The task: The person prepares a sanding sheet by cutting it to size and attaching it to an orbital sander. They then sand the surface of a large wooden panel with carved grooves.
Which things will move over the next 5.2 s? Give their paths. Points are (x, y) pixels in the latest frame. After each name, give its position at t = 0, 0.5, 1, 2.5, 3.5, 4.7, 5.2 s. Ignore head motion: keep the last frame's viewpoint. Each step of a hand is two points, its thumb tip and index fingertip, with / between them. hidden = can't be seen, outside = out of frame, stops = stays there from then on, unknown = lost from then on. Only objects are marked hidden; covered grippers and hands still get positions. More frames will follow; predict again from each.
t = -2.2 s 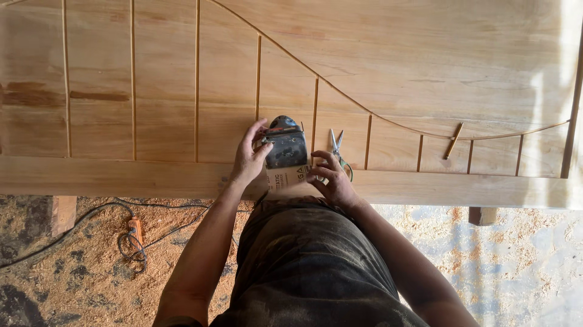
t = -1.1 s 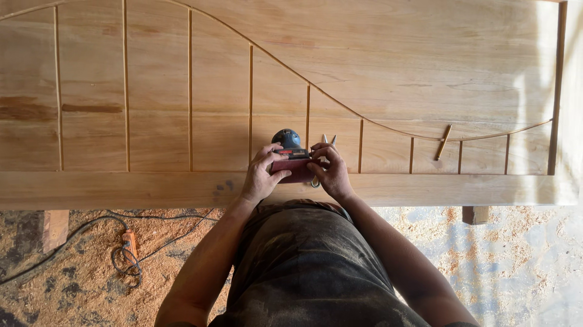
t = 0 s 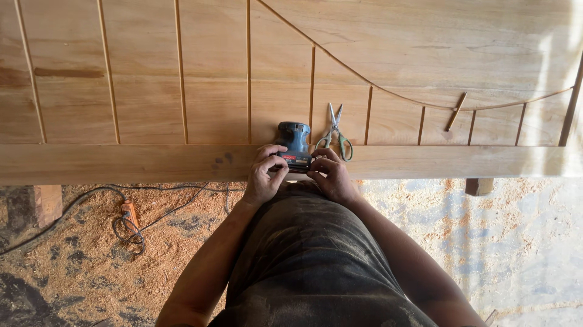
blue palm sander: (293, 145) (294, 117) (299, 117) (300, 108) (300, 99) (306, 103) (312, 109)
maroon sandpaper sheet: (295, 174) (299, 116) (301, 112) (310, 127) (301, 124) (307, 130) (309, 137)
left hand: (286, 168)/(283, 162) (296, 110)/(291, 97) (297, 100)/(294, 92) (309, 136)/(297, 109) (290, 124)/(288, 110) (293, 125)/(293, 108) (298, 129)/(300, 113)
right hand: (309, 174)/(312, 170) (319, 103)/(323, 103) (317, 94)/(325, 87) (323, 124)/(321, 112) (317, 125)/(317, 113) (320, 136)/(324, 132) (320, 138)/(325, 143)

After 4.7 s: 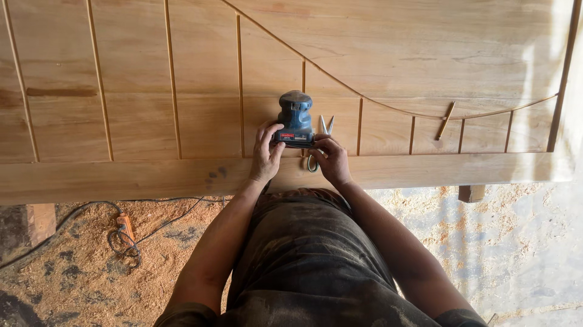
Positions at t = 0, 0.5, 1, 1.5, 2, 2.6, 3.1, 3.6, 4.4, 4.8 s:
blue palm sander: (295, 121) (301, 126) (302, 127) (301, 125) (295, 154) (295, 162) (299, 153) (300, 156) stops
maroon sandpaper sheet: (297, 147) (299, 153) (299, 155) (295, 155) (268, 144) (285, 144) (293, 131) stops
left hand: (283, 142)/(282, 126) (288, 146)/(289, 131) (286, 147)/(284, 133) (288, 151)/(279, 136) (253, 136)/(266, 133) (269, 139)/(280, 152) (285, 146)/(273, 146) (290, 152)/(276, 144) (292, 151)/(281, 150) (288, 150)/(276, 150)
right hand: (310, 152)/(314, 148) (311, 154)/(316, 158) (312, 155)/(318, 161) (312, 153)/(319, 155) (292, 132)/(287, 123) (307, 134)/(299, 130) (309, 141)/(313, 137) (305, 143)/(312, 136) (305, 141)/(307, 134) (309, 142)/(317, 142)

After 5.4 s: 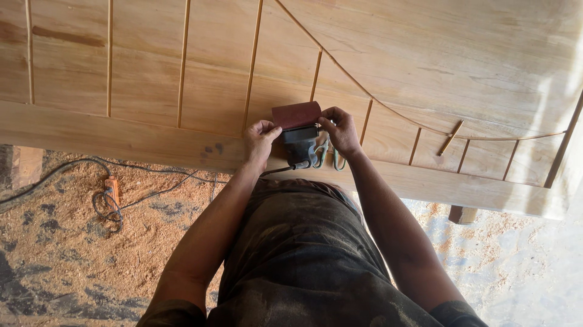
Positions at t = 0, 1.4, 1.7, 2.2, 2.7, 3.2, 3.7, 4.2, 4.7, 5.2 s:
left hand: (280, 127)/(277, 127) (278, 127)/(277, 126) (279, 126)/(277, 126) (279, 126)/(277, 127) (279, 126)/(277, 127) (276, 134)/(275, 122) (280, 139)/(279, 120) (276, 132)/(279, 120) (276, 127)/(280, 120) (284, 118)/(282, 126)
right hand: (320, 118)/(319, 117) (319, 119)/(319, 117) (319, 118)/(318, 117) (319, 119)/(319, 118) (321, 119)/(320, 118) (322, 131)/(319, 114) (320, 133)/(316, 113) (320, 127)/(316, 112) (322, 123)/(316, 113) (314, 114)/(315, 121)

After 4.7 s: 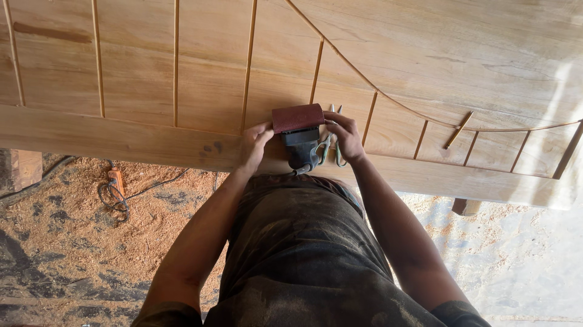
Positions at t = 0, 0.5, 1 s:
left hand: (276, 129)/(279, 120) (284, 118)/(282, 127) (284, 119)/(278, 127)
right hand: (324, 123)/(317, 113) (315, 113)/(316, 120) (316, 114)/(318, 119)

